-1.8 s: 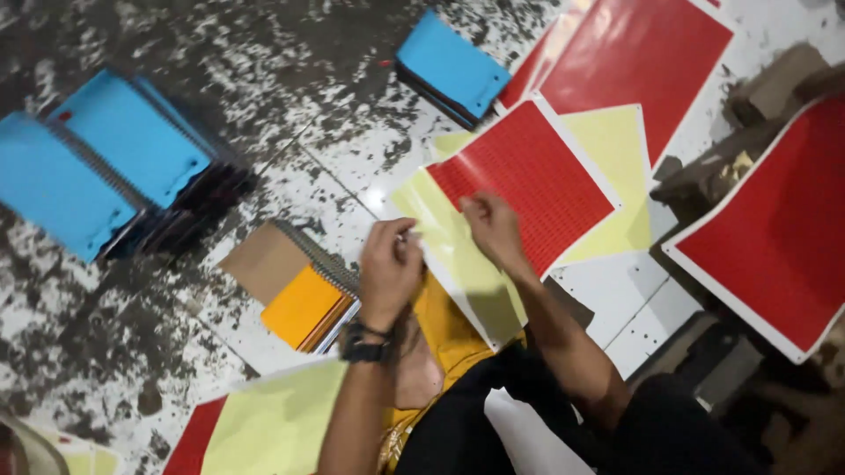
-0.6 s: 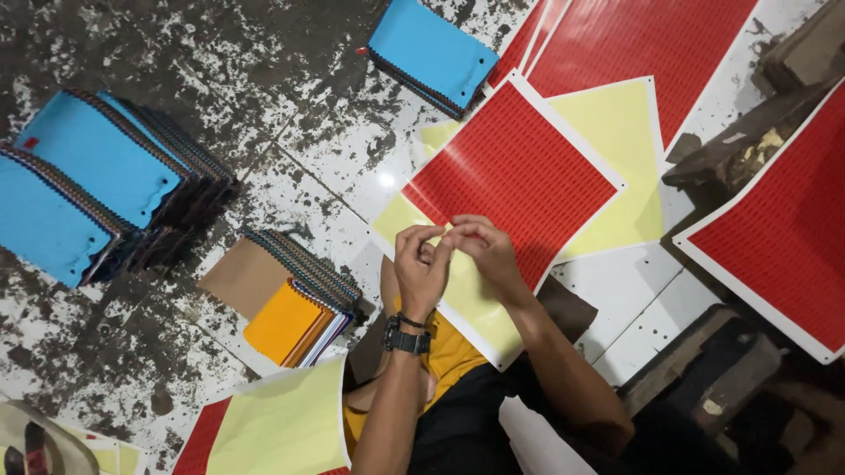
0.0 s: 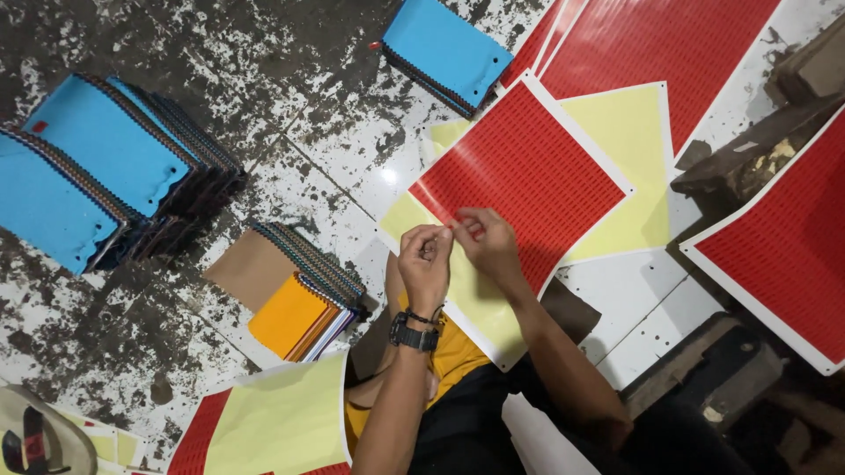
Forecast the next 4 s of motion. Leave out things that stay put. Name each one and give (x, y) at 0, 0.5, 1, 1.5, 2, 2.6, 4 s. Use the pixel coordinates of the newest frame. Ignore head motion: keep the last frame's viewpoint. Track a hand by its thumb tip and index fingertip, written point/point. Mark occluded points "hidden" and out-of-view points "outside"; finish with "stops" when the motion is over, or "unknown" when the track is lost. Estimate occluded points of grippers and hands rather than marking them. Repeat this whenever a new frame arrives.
small red sticker: hidden (422, 210) (415, 203) (412, 212) (416, 212) (405, 213) (421, 222)
small red sticker: hidden hidden (442, 228) (434, 228) (434, 229) (425, 222) (401, 249)
left hand: (447, 231)/(443, 228) (443, 235)/(420, 210) (439, 237)/(410, 202) (434, 236)/(403, 206) (436, 234)/(398, 200) (422, 227)/(390, 203) (373, 220)/(367, 205)
right hand: (450, 228)/(459, 214) (455, 218)/(456, 205) (453, 221)/(448, 224) (445, 223)/(451, 206) (439, 234)/(439, 221) (438, 217)/(442, 211) (417, 263)/(423, 258)

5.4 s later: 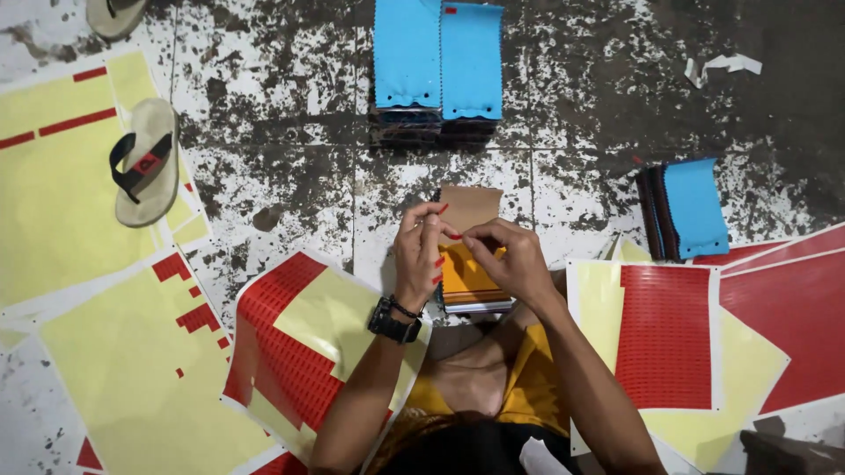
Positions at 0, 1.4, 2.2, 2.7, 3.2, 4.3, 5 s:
small red sticker: (438, 261) hidden hidden hidden hidden (414, 236) hidden
small red sticker: (436, 278) hidden (425, 242) hidden hidden hidden hidden
left hand: (435, 219)/(457, 236) (434, 211)/(448, 199) (435, 211)/(444, 185) (419, 209)/(431, 187) (427, 209)/(442, 201) (425, 207)/(436, 181) (433, 203)/(445, 184)
right hand: (467, 244)/(466, 238) (458, 203)/(458, 191) (455, 216)/(456, 212) (456, 204)/(454, 203) (453, 205)/(452, 202) (460, 215)/(457, 213) (458, 207)/(454, 205)

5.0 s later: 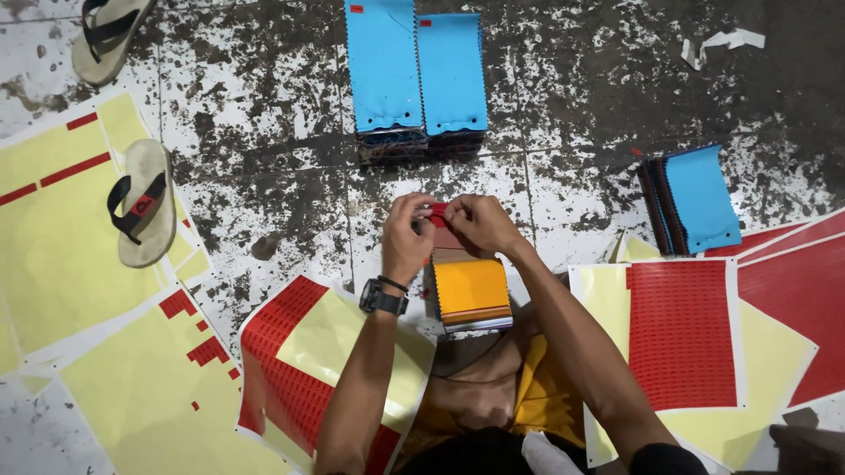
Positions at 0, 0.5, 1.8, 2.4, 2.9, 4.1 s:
left hand: (422, 221)/(433, 201) (421, 228)/(436, 214) (427, 223)/(431, 201) (412, 229)/(426, 218) (424, 229)/(439, 217) (414, 220)/(423, 216)
right hand: (451, 220)/(446, 218) (453, 223)/(452, 217) (450, 237)/(448, 230) (447, 219)/(446, 219) (452, 216)/(448, 195) (450, 218)/(445, 218)

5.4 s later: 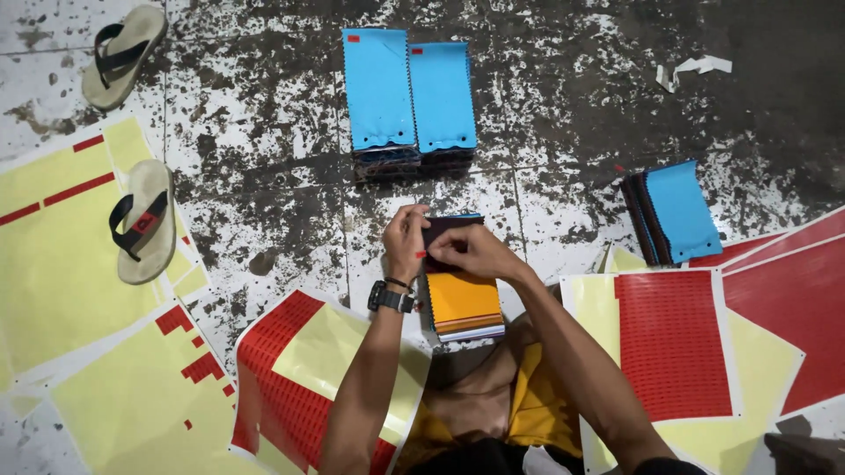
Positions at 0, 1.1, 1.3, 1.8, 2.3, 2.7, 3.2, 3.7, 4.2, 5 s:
small red sticker: (420, 255) (433, 228) (433, 227) (433, 223) hidden hidden hidden hidden hidden hidden
left hand: (418, 212)/(429, 209) (414, 241)/(424, 235) (418, 241)/(428, 236) (409, 238)/(420, 230) (425, 232)/(432, 239) (432, 243)/(437, 240) (430, 234)/(433, 236) (424, 228)/(428, 243) (432, 248)/(441, 237) (437, 245)/(444, 235)
right hand: (434, 259)/(431, 254) (440, 228)/(440, 230) (445, 231)/(443, 230) (445, 220)/(448, 223) (458, 266)/(456, 261) (458, 264)/(452, 257) (457, 249)/(447, 230) (458, 239)/(455, 230) (472, 314)/(469, 303) (503, 315)/(521, 279)

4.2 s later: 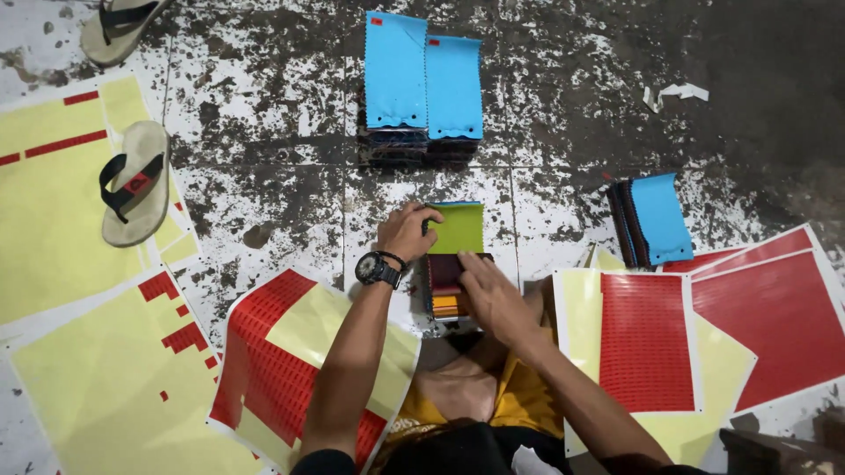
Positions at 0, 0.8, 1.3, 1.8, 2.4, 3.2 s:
small red sticker: hidden hidden (580, 297) (592, 297) (594, 278) (572, 278)
small red sticker: hidden hidden hidden hidden (586, 285) (568, 263)
left hand: (433, 233)/(441, 223) (439, 227)/(447, 219) (576, 308)/(576, 292) (591, 298)/(588, 295) (590, 299)/(583, 279) (569, 292)/(565, 262)
right hand: (468, 296)/(465, 286) (499, 298)/(520, 263) (576, 297)/(583, 291) (595, 307)/(590, 296) (578, 293)/(587, 288) (581, 287)/(583, 286)

